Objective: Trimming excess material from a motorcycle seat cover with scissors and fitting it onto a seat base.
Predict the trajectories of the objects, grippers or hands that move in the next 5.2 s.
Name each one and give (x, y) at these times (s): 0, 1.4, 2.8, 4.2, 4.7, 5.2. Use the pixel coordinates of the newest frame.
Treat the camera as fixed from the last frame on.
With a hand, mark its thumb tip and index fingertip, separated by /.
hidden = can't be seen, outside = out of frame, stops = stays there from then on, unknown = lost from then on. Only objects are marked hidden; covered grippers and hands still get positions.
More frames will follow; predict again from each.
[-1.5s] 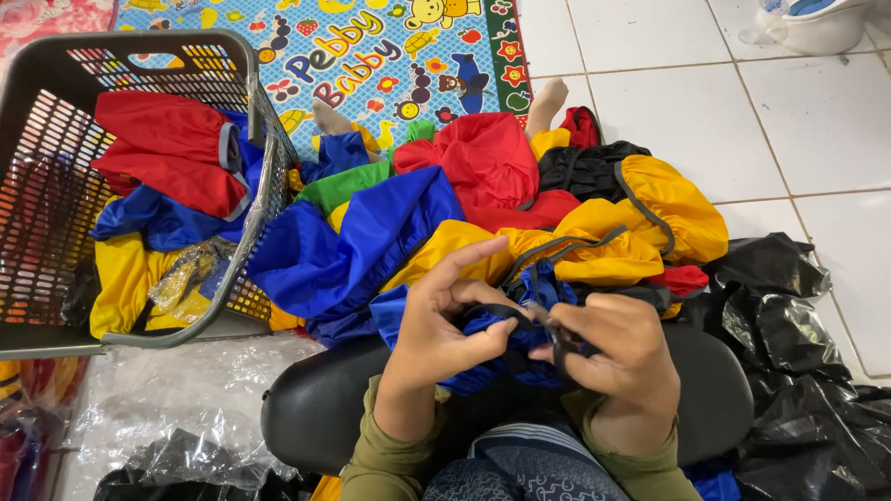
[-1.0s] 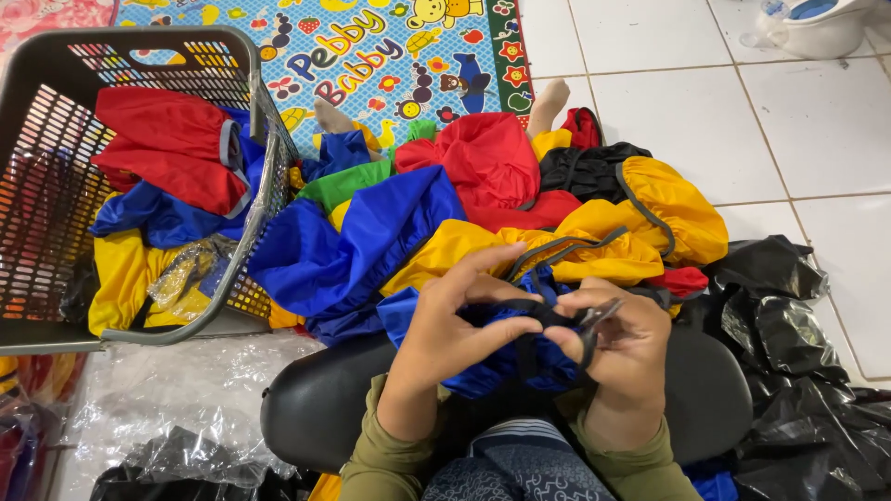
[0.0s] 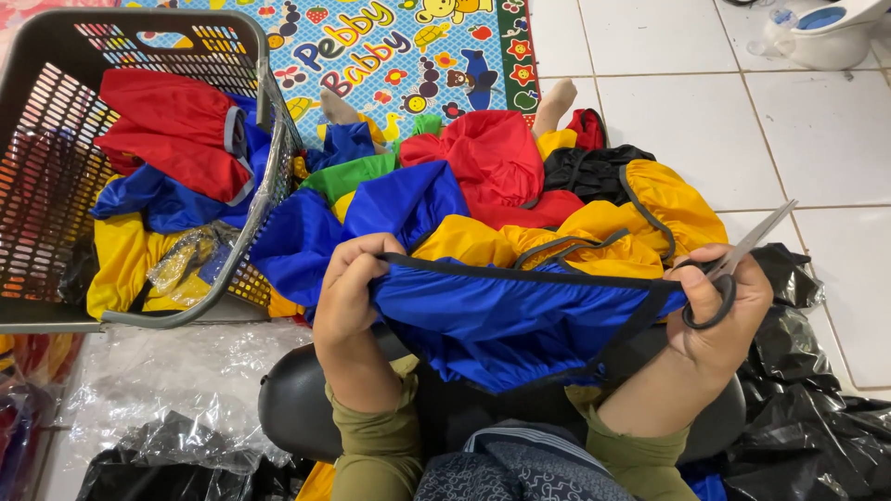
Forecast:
blue seat cover with black trim: (512, 320) (532, 317) (533, 290) (492, 293) (535, 299) (537, 329)
black-handled scissors: (724, 267) (730, 272) (766, 293) (640, 286) (678, 294) (734, 286)
left hand: (385, 268)/(395, 278) (442, 278)/(442, 294) (476, 284)/(488, 267) unknown
right hand: (685, 264)/(696, 256) (685, 272)/(698, 266) (707, 276)/(735, 268) (591, 285)/(605, 272) (624, 286)/(641, 274) (678, 286)/(697, 274)

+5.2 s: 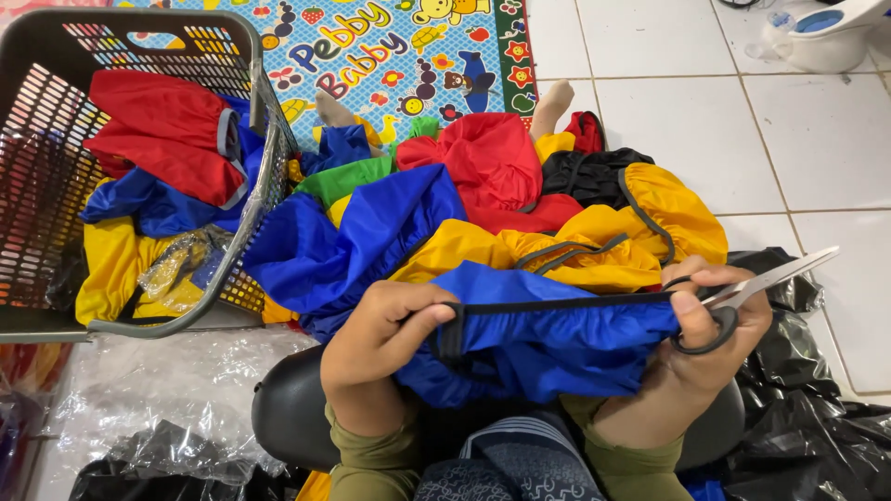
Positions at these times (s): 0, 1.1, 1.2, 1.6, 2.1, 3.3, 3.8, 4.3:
blue seat cover with black trim: (536, 338) (483, 350) (489, 349) (508, 344) (520, 347) (517, 322) (523, 313) (526, 317)
black-handled scissors: (735, 295) (548, 294) (545, 291) (595, 287) (623, 281) (593, 308) (697, 297) (702, 278)
left hand: (450, 306)/(456, 322) (531, 275)/(526, 296) (530, 283)/(523, 295) (508, 303)/(521, 316) (506, 305)/(534, 310) (489, 296)/(512, 283) (418, 277)/(444, 286) (419, 263)/(432, 276)
right hand: (679, 295)/(698, 283) (516, 306)/(546, 261) (523, 305)/(541, 268) (552, 308)/(569, 282) (577, 298)/(596, 280) (547, 319)/(566, 292) (642, 312)/(668, 290) (641, 294)/(668, 271)

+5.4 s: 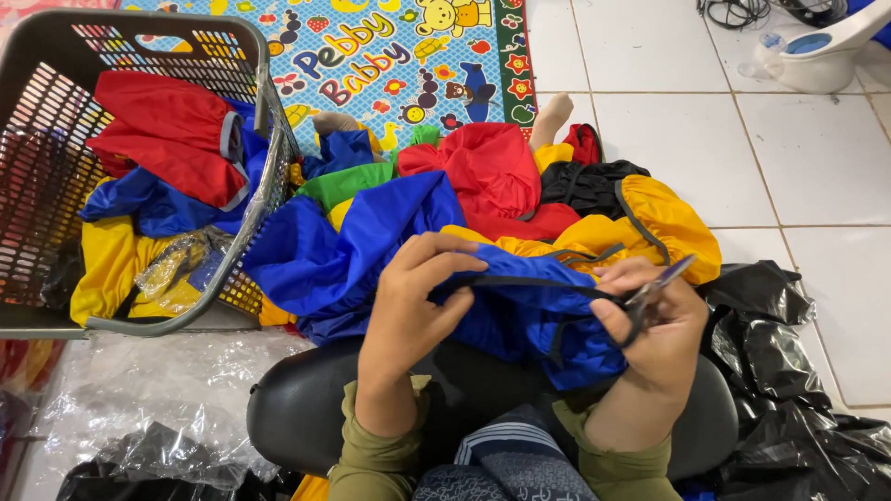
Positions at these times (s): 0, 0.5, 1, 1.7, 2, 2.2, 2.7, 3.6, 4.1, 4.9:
blue seat cover with black trim: (536, 313) (525, 326) (531, 325) (515, 352) (534, 323) (543, 317) (548, 398) outside outside outside
black-handled scissors: (643, 298) (672, 292) (699, 287) (576, 322) (653, 304) (683, 295) (710, 362) outside outside outside
left hand: (462, 285)/(488, 266) (465, 279)/(473, 300) (447, 259)/(445, 290) (525, 311)/(540, 302) (466, 282)/(481, 256) (466, 285)/(472, 279) (463, 330)/(475, 334) outside (455, 462)/(467, 475) outside
right hand: (587, 303)/(613, 287) (619, 296)/(644, 287) (647, 295)/(666, 283) (535, 330)/(552, 293) (595, 314)/(625, 286) (630, 313)/(654, 283) (642, 359)/(673, 343) outside outside outside/(552, 492)

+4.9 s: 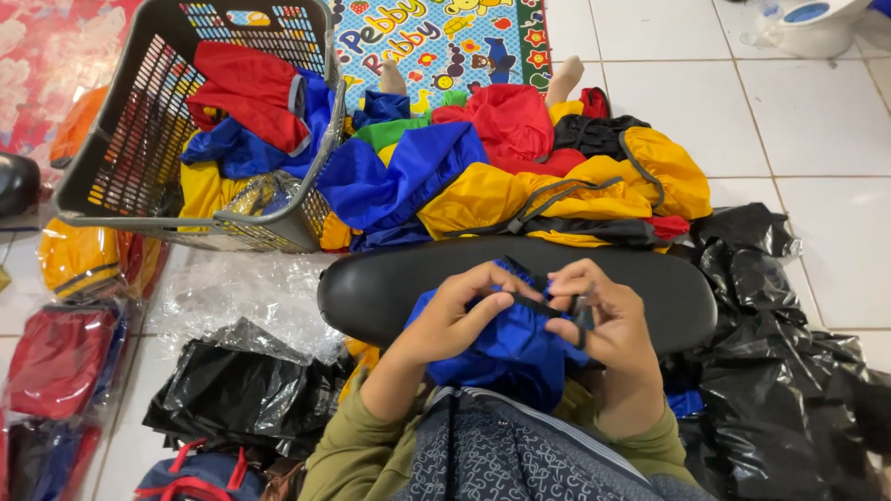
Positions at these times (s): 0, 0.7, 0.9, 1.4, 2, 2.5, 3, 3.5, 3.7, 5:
blue seat cover with black trim: (504, 345) (520, 322) (535, 332) (537, 327) (499, 285) (537, 290) (570, 321) (572, 315) (574, 314) (532, 290)
black-handled scissors: (581, 317) (746, 312) (758, 312) (784, 328) (575, 314) (673, 308) (776, 310) (816, 325) (831, 324) (580, 311)
left hand: (514, 296)/(517, 302) (439, 308)/(451, 301) (442, 307)/(453, 312) (412, 293)/(418, 304) (538, 303)/(547, 300) (486, 306)/(514, 273) (472, 305)/(483, 306) (438, 282)/(451, 297) (442, 277)/(454, 292) (515, 287)/(527, 292)
right hand: (544, 327)/(554, 291) (690, 318)/(711, 301) (706, 320)/(727, 305) (730, 329)/(755, 315) (541, 313)/(554, 286) (627, 309)/(646, 294) (719, 303)/(739, 304) (757, 320)/(786, 318) (780, 318)/(809, 318) (552, 315)/(561, 297)

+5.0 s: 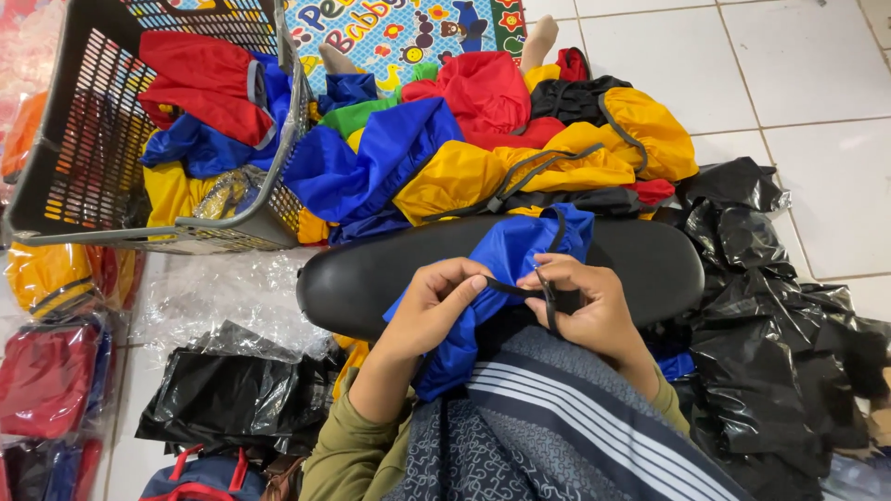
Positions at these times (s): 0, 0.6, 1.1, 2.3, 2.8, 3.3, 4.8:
blue seat cover with black trim: (498, 278) (479, 268) (512, 279) (525, 276) (516, 320) (537, 299) (479, 295)
black-handled scissors: (548, 296) (549, 295) (591, 291) (739, 265) (546, 292) (685, 254) (528, 296)
left hand: (481, 276)/(494, 280) (481, 274)/(496, 282) (453, 296)/(459, 283) (393, 279)/(388, 291) (502, 289)/(502, 284) (455, 302)/(464, 274) (434, 286)/(426, 246)
right hand: (520, 302)/(527, 283) (505, 310)/(516, 272) (550, 300)/(566, 275) (683, 265)/(719, 247) (507, 312)/(516, 268) (628, 262)/(648, 251) (507, 330)/(499, 275)

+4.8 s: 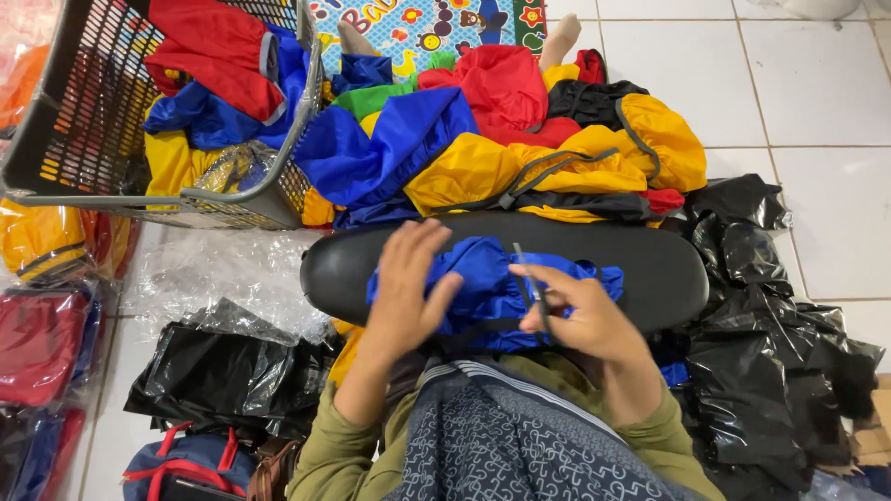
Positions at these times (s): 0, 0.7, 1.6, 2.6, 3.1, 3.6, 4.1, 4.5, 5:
blue seat cover with black trim: (490, 289) (492, 287) (492, 287) (532, 317) (565, 176) (578, 230) (554, 277) (540, 245) (562, 260)
black-handled scissors: (535, 294) outside outside hidden hidden hidden hidden hidden hidden
left hand: (452, 277)/(448, 234) (283, 251)/(307, 246) (285, 280)/(277, 270) (316, 297)/(337, 265) (292, 216)/(304, 231) (276, 323)/(284, 324) (353, 279)/(364, 274) (320, 230)/(324, 216) (327, 225)/(345, 219)
right hand: (521, 326)/(516, 270) (494, 307)/(487, 284) (614, 290)/(628, 257) (736, 360)/(745, 362) (817, 212)/(831, 189) (738, 291)/(740, 296) (745, 315)/(708, 305) (766, 290)/(745, 254) (811, 292)/(785, 290)

